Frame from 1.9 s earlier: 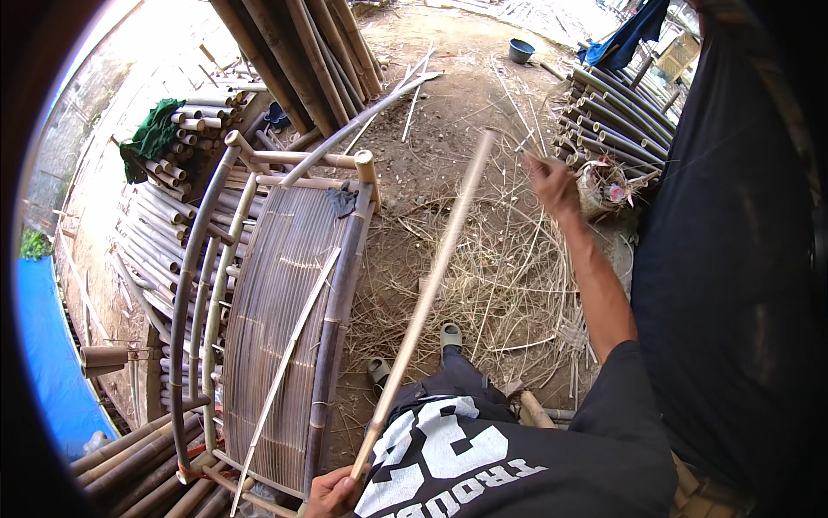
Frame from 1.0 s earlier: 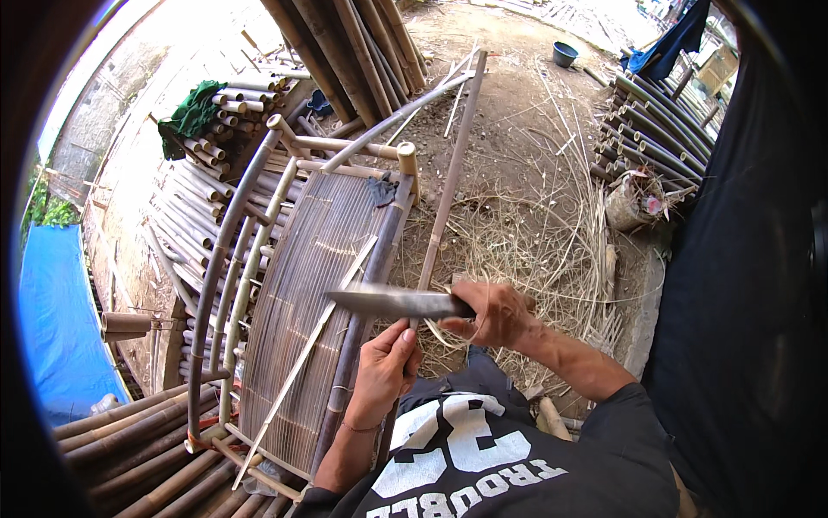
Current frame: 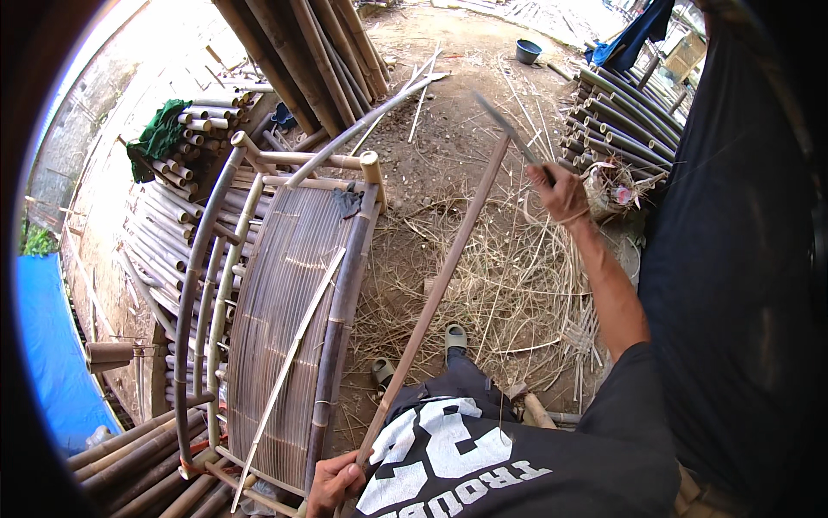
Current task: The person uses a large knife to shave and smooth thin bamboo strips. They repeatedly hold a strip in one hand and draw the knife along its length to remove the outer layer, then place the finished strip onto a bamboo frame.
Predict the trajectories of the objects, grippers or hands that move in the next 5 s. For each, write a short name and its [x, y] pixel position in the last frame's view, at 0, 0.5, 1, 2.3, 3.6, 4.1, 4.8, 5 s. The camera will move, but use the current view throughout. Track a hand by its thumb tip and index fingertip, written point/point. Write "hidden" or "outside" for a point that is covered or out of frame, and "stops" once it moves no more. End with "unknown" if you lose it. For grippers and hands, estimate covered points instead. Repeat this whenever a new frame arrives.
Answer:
large knife with wooden handle: [524, 149] [404, 286] [421, 251] [545, 271] [228, 200] [226, 200] [329, 171] [425, 260]
thin brown bamboo strip: [424, 317] [382, 247] [399, 275] [346, 478] [225, 325] [221, 322] [227, 272] [238, 269]
left hand: [356, 463]/[366, 449] [376, 328]/[379, 315] [392, 343]/[390, 325] [362, 424]/[361, 432] [198, 322]/[205, 344] [195, 321]/[199, 344] [214, 294]/[220, 312] [225, 291]/[228, 310]
right hand: [536, 166]/[544, 183] [418, 299]/[447, 286] [429, 277]/[455, 271] [541, 283]/[550, 279] [221, 189]/[221, 193] [219, 190]/[218, 196] [325, 178]/[331, 179] [412, 251]/[420, 251]

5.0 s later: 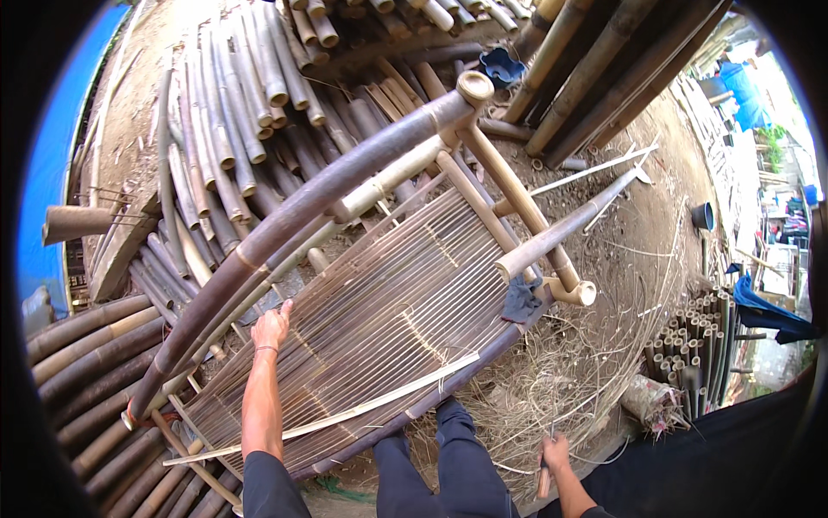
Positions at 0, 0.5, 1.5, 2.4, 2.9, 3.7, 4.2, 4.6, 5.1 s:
large knife with wooden handle: [549, 456] [524, 500] [452, 228] [450, 223] [456, 218] [426, 246] [295, 390] [188, 399] [188, 404]
thin brown bamboo strip: [323, 273] [332, 287] [341, 285] [342, 284] [281, 316] stops
left hand: [288, 303]/[277, 319] [303, 295]/[288, 316] [303, 295]/[291, 317] [302, 295]/[291, 313] [313, 300]/[291, 283] [313, 320]/[292, 307] [220, 435]/[211, 443] [213, 468]/[212, 475] [213, 466]/[212, 473]
right hand: [545, 437]/[549, 437] [518, 477]/[520, 480] [453, 252]/[459, 229] [452, 247]/[457, 225] [458, 242]/[464, 218] [436, 266]/[428, 243] [307, 404]/[295, 384] [195, 405]/[190, 395] [192, 412]/[192, 401]

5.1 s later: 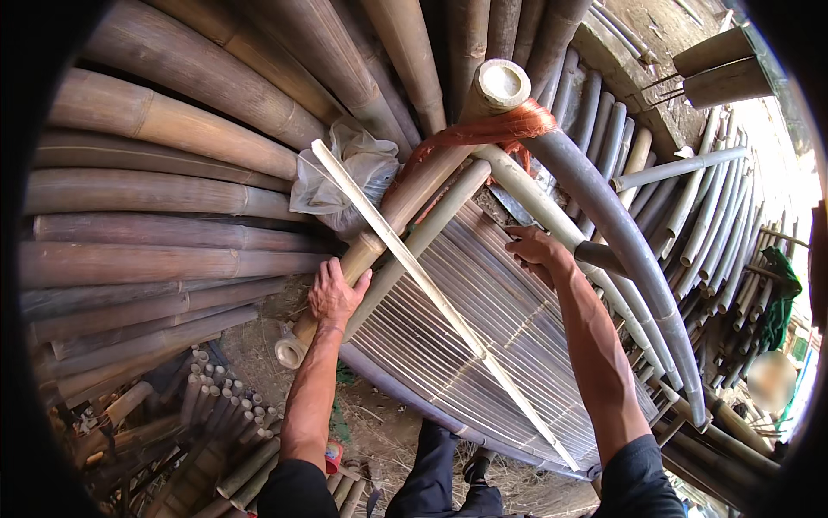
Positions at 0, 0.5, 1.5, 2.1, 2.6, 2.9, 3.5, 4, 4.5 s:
large knife with wooden handle: [510, 228] [542, 452] outside outside outside outside outside outside outside
wide bamboo strip, pale inside and dark outside: [446, 311] [446, 311] [566, 446] [564, 477] [602, 507] [596, 513] outside outside outside
left hand: [371, 268]/[340, 258] [412, 278]/[374, 272] outside outside outside outside outside unknown
right hand: [512, 249]/[510, 231] [526, 473]/[544, 460] outside outside outside outside outside outside outside

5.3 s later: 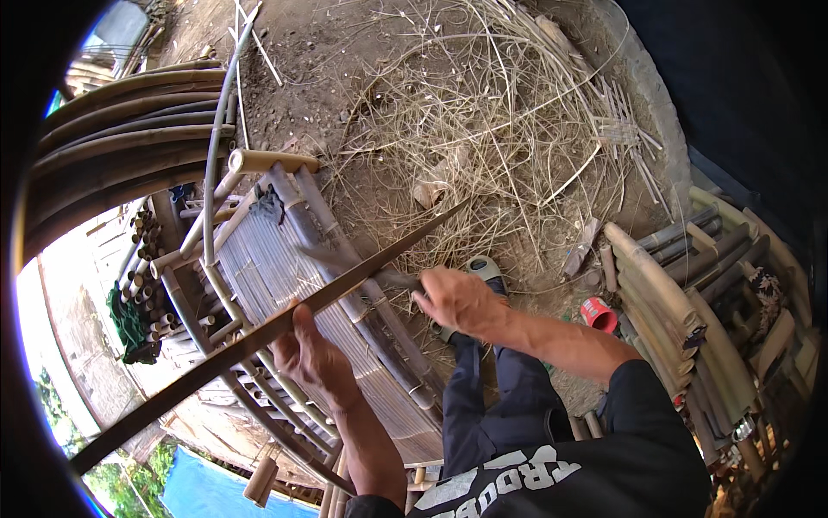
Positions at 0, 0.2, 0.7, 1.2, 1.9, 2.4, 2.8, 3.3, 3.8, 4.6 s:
large knife with wooden handle: [382, 275] [395, 271] [517, 219] [590, 245] hidden outside [563, 471] outside hidden hidden
wide bamboo strip, pale inside and dark outside: [310, 307] [310, 302] [345, 302] [408, 247] hidden hidden hidden hidden hidden hidden
left hand: [291, 313]/[286, 304] [283, 315]/[279, 306] [162, 416]/[144, 414] [198, 370]/[206, 353] unknown
right hand: [420, 299]/[433, 287] [417, 276]/[427, 272] [530, 233]/[532, 238] [588, 250]/[571, 233] unknown

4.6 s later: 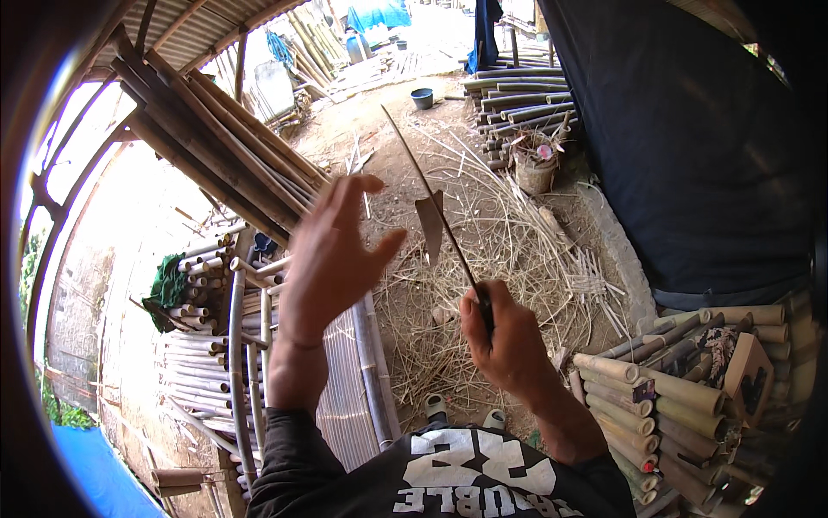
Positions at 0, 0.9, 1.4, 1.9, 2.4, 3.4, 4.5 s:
large knife with wooden handle: [455, 246] [491, 245] [474, 187] [361, 240] [365, 254] [441, 241] [452, 303]
wide bamboo strip, pale inside and dark outside: [431, 227] [448, 215] [427, 189] [324, 185] [304, 197] [409, 178] [414, 219]
narrow split bamboo strip: hidden hidden [439, 166] [307, 186] [361, 167] [427, 149] [376, 218]
left hand: [396, 229]/[374, 182] [516, 139]/[512, 102] [432, 141]/[432, 132] [298, 165]/[293, 164] [286, 188]/[269, 198] [421, 150]/[420, 156] [437, 247]/[435, 249]
right hand: [464, 303]/[476, 303] [482, 262]/[493, 268] [474, 221]/[490, 230] [353, 259]/[368, 261] [361, 259]/[369, 261] [434, 250]/[449, 249] [448, 319]/[458, 321]

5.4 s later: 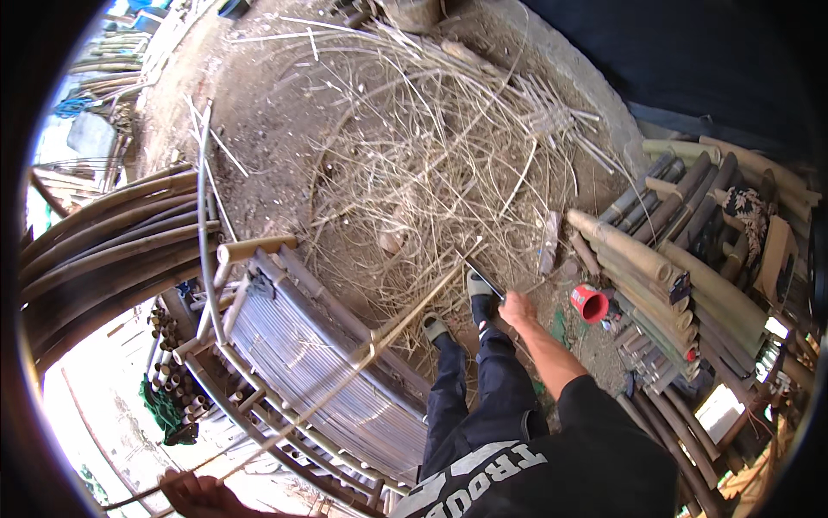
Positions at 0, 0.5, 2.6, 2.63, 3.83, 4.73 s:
large knife with wooden handle: [489, 282] [506, 300] [258, 484] [260, 448] outside outside
wide bamboo strip, pale inside and dark outside: [339, 386] [332, 389] outside outside outside outside
narrow split bamboo strip: [246, 443] [283, 508] outside stops
left hand: [163, 478]/[166, 475] outside unknown
right hand: [500, 307]/[508, 303] [497, 312]/[506, 313] [297, 517]/[281, 498] [304, 501]/[288, 478] outside outside

